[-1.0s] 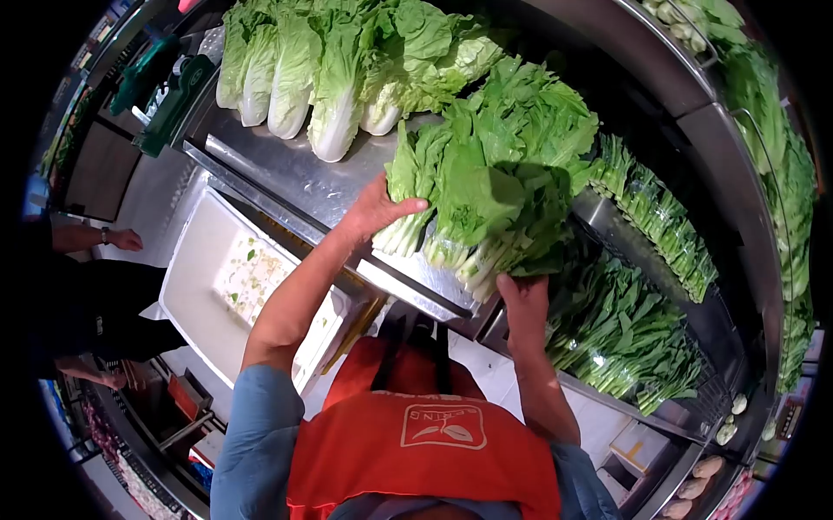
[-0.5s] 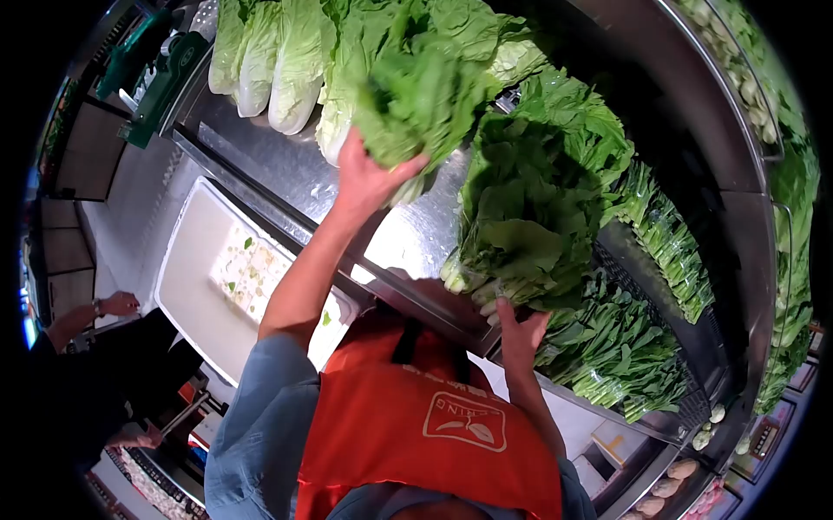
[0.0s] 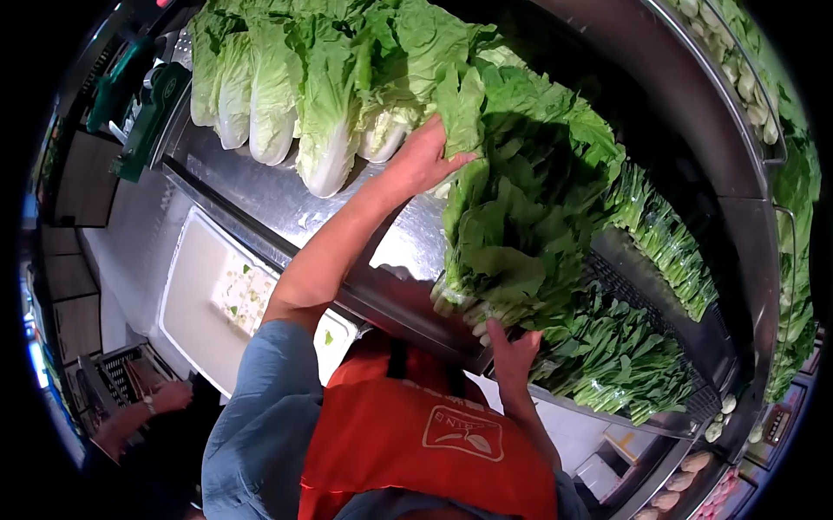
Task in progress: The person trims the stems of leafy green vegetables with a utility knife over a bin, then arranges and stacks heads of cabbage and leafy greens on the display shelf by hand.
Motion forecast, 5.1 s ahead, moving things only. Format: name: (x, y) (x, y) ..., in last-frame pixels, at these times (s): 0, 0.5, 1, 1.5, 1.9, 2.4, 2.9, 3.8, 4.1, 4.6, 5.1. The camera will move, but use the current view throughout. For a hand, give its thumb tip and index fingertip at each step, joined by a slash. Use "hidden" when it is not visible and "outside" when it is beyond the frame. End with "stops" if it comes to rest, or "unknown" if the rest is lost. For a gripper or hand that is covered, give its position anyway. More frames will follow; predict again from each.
light green leafy bunch with pale stems: (458, 117) (443, 120) (454, 124) (445, 150) (445, 150) hidden hidden hidden hidden hidden hidden
bunch of broad green leaves: (469, 240) (469, 240) (469, 240) (469, 240) (465, 241) (379, 163) (390, 157) (429, 171) (428, 172) (430, 178) (425, 178)
large bunch of dark leafy greens: (521, 253) (520, 258) (520, 262) (517, 266) (522, 264) (534, 257) (526, 237) (499, 222) (503, 216) (505, 218) (494, 232)
left hand: (472, 158)/(468, 126) (460, 166)/(453, 129) (466, 162)/(462, 118) (433, 234)/(420, 194) (481, 301)/(458, 250) (398, 232)/(383, 198) (437, 245)/(419, 210) (436, 241)/(413, 182) (442, 246)/(422, 195) (437, 253)/(415, 187) (426, 246)/(406, 183)
right hand: (488, 321)/(523, 302) (488, 319)/(523, 300) (488, 321)/(524, 298) (490, 319)/(521, 300) (492, 316)/(519, 299) (485, 316)/(517, 309) (467, 287)/(488, 271) (451, 282)/(483, 256) (451, 280)/(474, 253) (450, 281)/(468, 254) (440, 290)/(459, 265)

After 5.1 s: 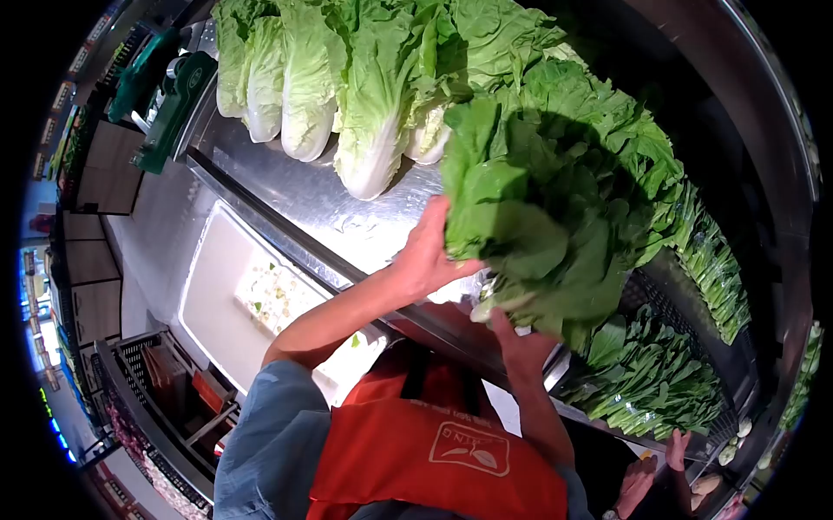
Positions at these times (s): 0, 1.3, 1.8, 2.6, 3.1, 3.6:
bunch of broad green leaves: (479, 185) (455, 147) (458, 171) stops
large bunch of dark leafy greens: (553, 250) (547, 197) (519, 219) stops
left hand: (480, 262)/(462, 190) (497, 249)/(482, 181) (465, 293)/(439, 223) (268, 440)/(237, 410) (210, 465)/(213, 456) (249, 472)/(256, 474)
right hand: (493, 311)/(515, 284) (507, 240)/(528, 213) (513, 332)/(576, 312) (303, 468)/(294, 465) (261, 504)/(251, 491) (236, 470)/(229, 458)

